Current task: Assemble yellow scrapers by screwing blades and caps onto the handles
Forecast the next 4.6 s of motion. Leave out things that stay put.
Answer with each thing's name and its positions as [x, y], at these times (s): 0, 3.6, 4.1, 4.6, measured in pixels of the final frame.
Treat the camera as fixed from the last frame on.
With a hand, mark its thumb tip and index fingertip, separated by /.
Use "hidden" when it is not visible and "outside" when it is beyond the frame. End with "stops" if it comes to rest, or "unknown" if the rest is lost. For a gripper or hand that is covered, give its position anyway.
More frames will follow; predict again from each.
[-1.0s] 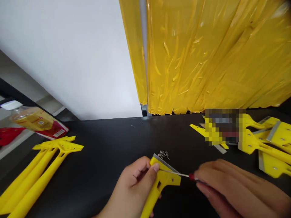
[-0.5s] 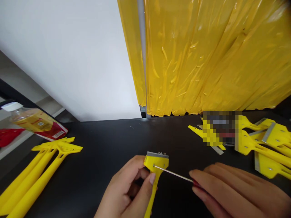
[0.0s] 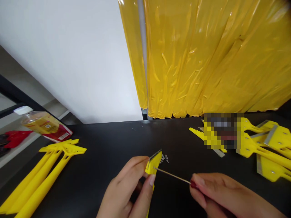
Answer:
assembled yellow scraper: [152, 170] outside stops
red-handled screwdriver: [190, 183] hidden hidden [210, 145]
yellow scraper handle: [51, 176] [51, 176] [66, 179] [94, 185]
yellow scraper cap plate: [197, 133] [197, 133] [197, 133] [202, 148]
steel scraper blade: [218, 151] [218, 151] [218, 151] [212, 151]

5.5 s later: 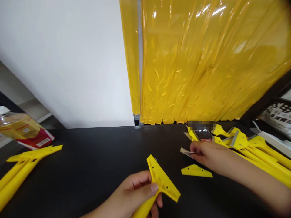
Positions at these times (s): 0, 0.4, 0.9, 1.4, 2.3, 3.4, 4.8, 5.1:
red-handled screwdriver: [194, 153] [190, 154] [188, 156] [190, 150] hidden [201, 171] [190, 193] [190, 182]
yellow scraper handle: [152, 195] [153, 201] [155, 198] [156, 198] [164, 205] [158, 204] [152, 203] [150, 202]
yellow scraper cap plate: [197, 171] [197, 171] [197, 171] [197, 171] hidden [198, 180] [185, 195] [183, 178]
steel scraper blade: [188, 153] [193, 161] [191, 155] [188, 156] [177, 189] [166, 189] [164, 186] [162, 183]
left hand: [159, 182]/[161, 191] [161, 186]/[161, 196] [162, 187]/[163, 196] [162, 186]/[164, 196] [171, 191]/[177, 195] [164, 179]/[165, 193] [160, 176]/[162, 190] [158, 173]/[160, 186]
right hand: [193, 155]/[194, 156] [190, 160]/[194, 161] [195, 159]/[192, 156] [194, 159]/[195, 159] [171, 188]/[187, 194] [202, 173]/[207, 173] [192, 199]/[194, 195] [187, 194]/[195, 192]

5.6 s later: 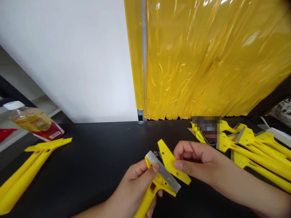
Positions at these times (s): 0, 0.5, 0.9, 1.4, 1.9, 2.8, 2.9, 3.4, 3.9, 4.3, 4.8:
red-handled screwdriver: [193, 150] [173, 157] [171, 156] [169, 156] [174, 160] [174, 161] [174, 161] [174, 162] [174, 163] [175, 163] [177, 153]
yellow scraper handle: [152, 190] [147, 183] [148, 187] [150, 191] [149, 188] [149, 190] [149, 190] [149, 191] [146, 184] [146, 165] [136, 163]
yellow scraper cap plate: [173, 163] [157, 163] [157, 166] [157, 172] [156, 171] [156, 172] [156, 172] [157, 173] [152, 166] [153, 165] [152, 151]
steel scraper blade: [164, 171] [144, 153] [144, 153] [155, 159] [158, 164] [158, 166] [158, 166] [160, 168] [156, 161] [156, 162] [155, 145]
left hand: [158, 161]/[160, 176] [150, 156]/[154, 170] [161, 167]/[160, 171] [160, 166]/[160, 175] [156, 164]/[156, 175] [156, 165]/[156, 177] [156, 166]/[156, 177] [157, 166]/[155, 177] [153, 161]/[153, 172] [144, 180]/[155, 167] [146, 159]/[142, 136]
right hand: [171, 161]/[175, 166] [157, 163]/[161, 167] [155, 168]/[162, 169] [156, 175]/[164, 171] [158, 166]/[166, 171] [159, 167]/[165, 175] [159, 167]/[166, 175] [160, 170]/[168, 177] [161, 162]/[173, 172] [156, 176]/[167, 185] [160, 157]/[166, 167]

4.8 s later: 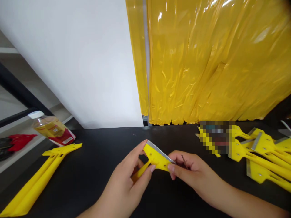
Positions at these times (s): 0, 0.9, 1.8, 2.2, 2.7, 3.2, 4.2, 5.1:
red-handled screwdriver: [184, 161] [184, 164] [182, 168] [181, 161] [179, 165] [181, 163] hidden [178, 176]
yellow scraper handle: [142, 170] [144, 167] [148, 188] [148, 187] [148, 189] [148, 188] [149, 185] [152, 200]
yellow scraper cap plate: [158, 159] [158, 159] [157, 170] [157, 167] [158, 169] [157, 169] [156, 177] [163, 173]
steel scraper blade: [161, 152] [160, 152] [158, 157] [157, 160] [157, 162] [157, 161] [161, 173] [154, 165]
left hand: [151, 167]/[148, 142] [150, 168]/[148, 143] [157, 165]/[159, 170] [158, 166]/[159, 174] [157, 165]/[158, 173] [158, 166]/[158, 171] [161, 184]/[161, 191] [165, 176]/[166, 177]
right hand: [166, 165]/[173, 176] [168, 161]/[169, 181] [166, 168]/[174, 189] [166, 166]/[166, 180] [165, 166]/[170, 178] [167, 163]/[174, 173] [166, 175]/[179, 193] [162, 182]/[170, 187]

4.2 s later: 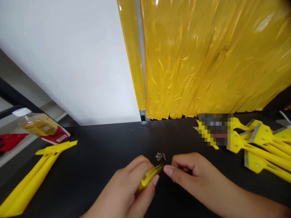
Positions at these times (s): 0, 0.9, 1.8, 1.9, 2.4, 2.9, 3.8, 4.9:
red-handled screwdriver: hidden [176, 171] [177, 176] [177, 176] [177, 179] [177, 180] [180, 178] [190, 147]
yellow scraper handle: [145, 182] [149, 196] [146, 198] [148, 199] [149, 201] [147, 200] [150, 200] [144, 200]
yellow scraper cap plate: [152, 174] [160, 169] [178, 157] [178, 157] [178, 157] [178, 157] [178, 157] [177, 166]
steel scraper blade: [158, 169] [151, 161] [161, 178] [161, 179] [161, 180] [160, 180] [163, 179] [161, 176]
left hand: [159, 180]/[158, 187] [162, 172]/[163, 172] [159, 170]/[161, 177] [161, 171]/[161, 178] [161, 172]/[162, 182] [164, 175]/[161, 182] [164, 176]/[168, 195] [160, 170]/[165, 194]
right hand: [163, 170]/[176, 188] [159, 177]/[167, 182] [162, 177]/[172, 189] [160, 183]/[171, 192] [162, 188]/[173, 195] [160, 190]/[169, 196] [163, 184]/[175, 193] [170, 157]/[179, 166]

